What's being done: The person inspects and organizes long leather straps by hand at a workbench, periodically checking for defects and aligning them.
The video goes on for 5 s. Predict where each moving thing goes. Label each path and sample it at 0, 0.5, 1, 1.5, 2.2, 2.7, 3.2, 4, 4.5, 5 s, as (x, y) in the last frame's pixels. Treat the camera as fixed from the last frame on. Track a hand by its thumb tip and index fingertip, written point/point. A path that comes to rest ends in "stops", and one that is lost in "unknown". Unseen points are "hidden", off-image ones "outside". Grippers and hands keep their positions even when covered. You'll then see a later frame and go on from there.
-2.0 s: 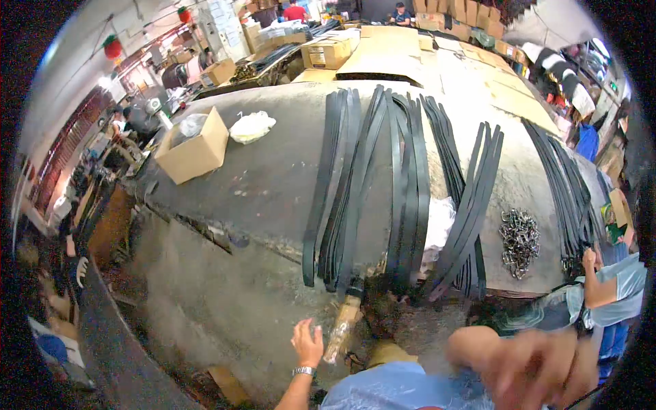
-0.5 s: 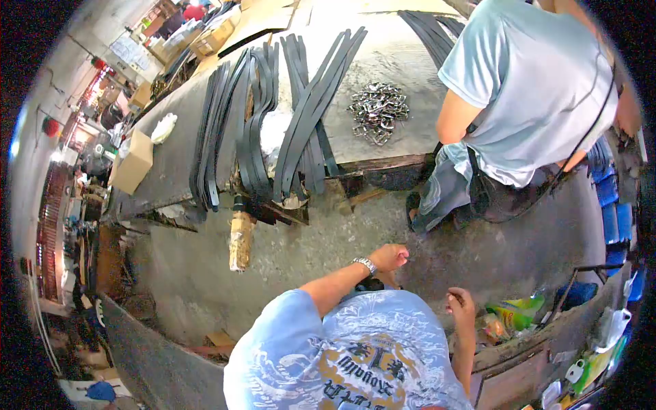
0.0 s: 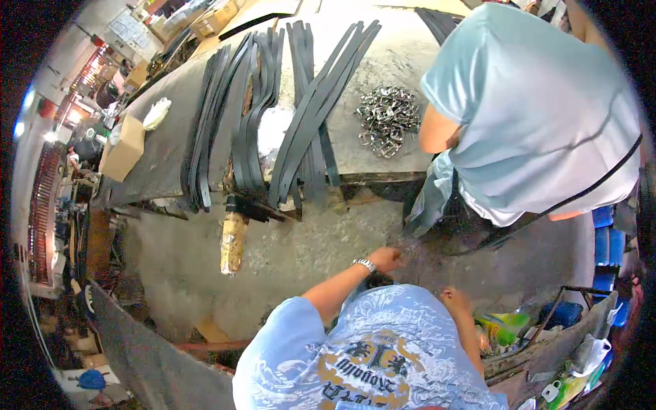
long black leather strap: hidden hidden hidden hidden hidden (596, 154) (587, 157) (590, 158) (607, 147) (601, 147)
left hand: (402, 265)/(396, 260) (455, 288)/(448, 284) (518, 313)/(510, 307) (558, 281)/(553, 280) (589, 201)/(586, 202) (599, 200)/(596, 199) (577, 231)/(571, 229) (588, 270)/(586, 270) (580, 240)/(577, 241) unknown
right hand: (442, 295)/(444, 292) (468, 301)/(468, 300) (514, 309)/(513, 308) (537, 308)/(535, 307) (590, 257)/(587, 256) (598, 189)/(593, 189) (594, 148)/(591, 147) (600, 139)/(598, 139) unknown

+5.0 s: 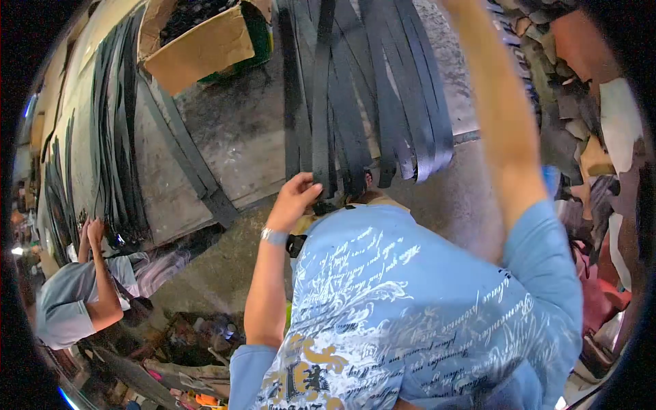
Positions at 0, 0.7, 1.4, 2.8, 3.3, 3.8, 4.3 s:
long black leather strap: (299, 95) (304, 92) (300, 84) (320, 94) (310, 80) (312, 63) (326, 63)

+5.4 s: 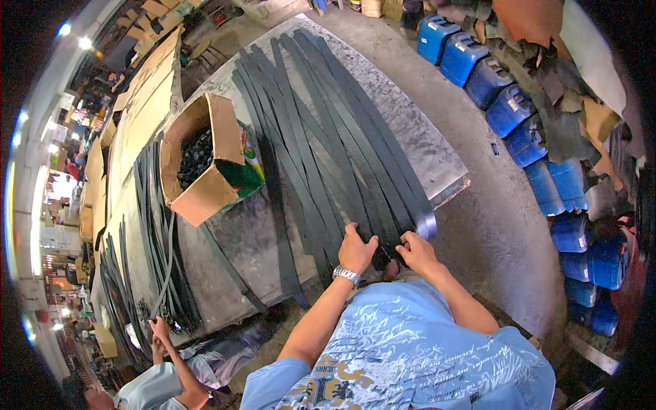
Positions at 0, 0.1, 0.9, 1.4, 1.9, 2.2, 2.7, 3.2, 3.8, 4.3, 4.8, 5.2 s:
bunch of black leather straps: hidden hidden hidden (355, 152) (364, 166) (365, 169) (359, 172) (333, 184) (354, 175) (356, 177) (358, 176) (355, 167)
left hand: (375, 238)/(354, 227) (374, 239)/(355, 232) (344, 225)/(322, 212) (376, 233)/(380, 232) (380, 234)/(381, 234) (380, 234)/(381, 235) (361, 226)/(361, 226) (351, 237)/(343, 236) (377, 235)/(367, 232) (378, 235)/(372, 234) stops
right hand: (398, 248)/(404, 241) (400, 247)/(406, 241) (404, 231)/(410, 213) (395, 227)/(398, 220) (388, 234)/(393, 225) (387, 235)/(392, 226) (377, 252)/(376, 237) (393, 238)/(401, 225) (411, 246)/(419, 233) (413, 240)/(420, 230) (413, 237)/(422, 217) (410, 226)/(419, 209)

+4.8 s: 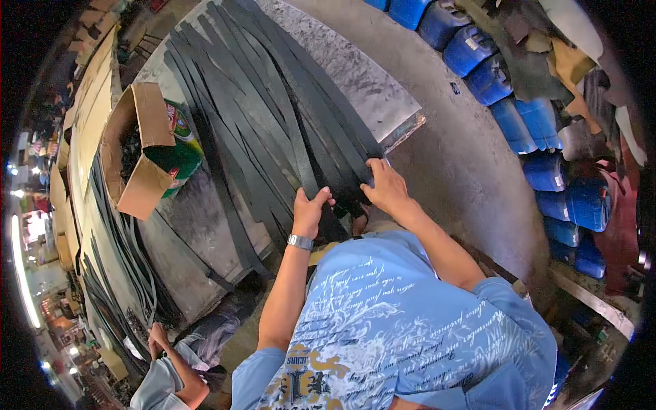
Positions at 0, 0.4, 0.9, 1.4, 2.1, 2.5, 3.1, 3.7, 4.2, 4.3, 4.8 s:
bunch of black leather straps: (292, 128) (285, 118) (265, 128) (272, 173) (249, 66) (252, 93) (263, 95) (276, 78) (288, 83) (292, 81) (298, 60)
left hand: (327, 187)/(321, 188) (328, 187)/(321, 188) (318, 197)/(305, 192) (313, 227)/(315, 228) (365, 324)/(359, 324) (324, 208)/(316, 205) (321, 202)/(312, 199) (341, 168)/(319, 172) (355, 162)/(334, 163) (364, 159)/(339, 158) (346, 153)/(330, 143)
right hand: (365, 186)/(371, 163) (359, 174)/(367, 154) (344, 173)/(342, 172) (299, 158)/(298, 152) outside (240, 30)/(247, 10) (322, 90)/(316, 70) (352, 110)/(348, 97) (360, 119)/(356, 113) (360, 121)/(356, 113) (343, 128)/(343, 139)

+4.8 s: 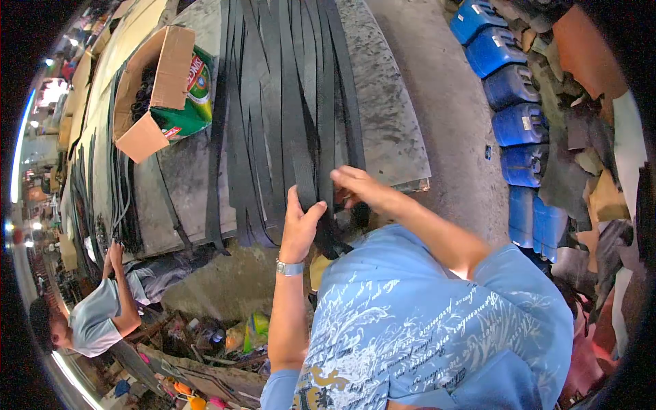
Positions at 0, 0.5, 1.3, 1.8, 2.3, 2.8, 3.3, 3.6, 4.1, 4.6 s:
bunch of black leather straps: (294, 118) (295, 126) (320, 123) (290, 115) (304, 99) (281, 132) (281, 132) (281, 132) hidden hidden
long black leather strap: hidden hidden hidden hidden hidden hidden (266, 143) (248, 147) (271, 168) (196, 182)
left hand: (323, 204)/(315, 184) (313, 224)/(293, 207) (311, 347)/(300, 346) (330, 197)/(307, 188) (350, 160)/(326, 157) (276, 211)/(260, 204) (296, 206)/(279, 201) (257, 205)/(251, 206) (293, 299)/(286, 293) (315, 337)/(308, 334)
right hand: (335, 174)/(333, 180) (292, 174)/(288, 179) outside/(327, 9) outside (370, 157)/(372, 139) (357, 162)/(353, 144) (316, 188)/(303, 176) (321, 189)/(308, 177) (281, 118)/(282, 118) (136, 13)/(137, 13)

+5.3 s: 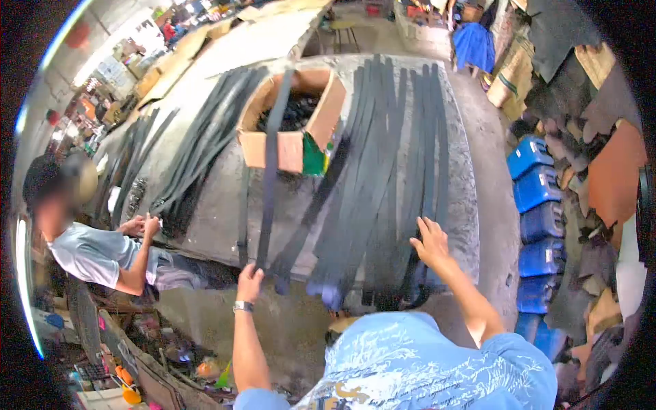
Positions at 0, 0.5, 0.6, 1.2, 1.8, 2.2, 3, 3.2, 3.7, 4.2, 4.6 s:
long black leather strap: hidden hidden hidden hidden hidden (345, 185) (347, 194) (345, 196) (344, 194) (338, 199) (338, 199)
left hand: (261, 269)/(256, 260) (275, 263)/(269, 253) (303, 261)/(296, 249) (329, 235)/(321, 234) (317, 267)/(310, 266) (349, 259)/(329, 244) (340, 254)/(337, 254) (341, 254)/(335, 254) (329, 259)/(317, 246) (334, 248)/(313, 236) (310, 243)/(298, 230)
right hand: (411, 236)/(419, 214) (419, 264)/(425, 242) (419, 263)/(425, 241) (423, 265)/(434, 244) (423, 264)/(434, 244) (424, 264)/(434, 244) (463, 379)/(457, 371) outside (430, 268)/(435, 245) (428, 278)/(439, 256) (428, 278)/(438, 256)

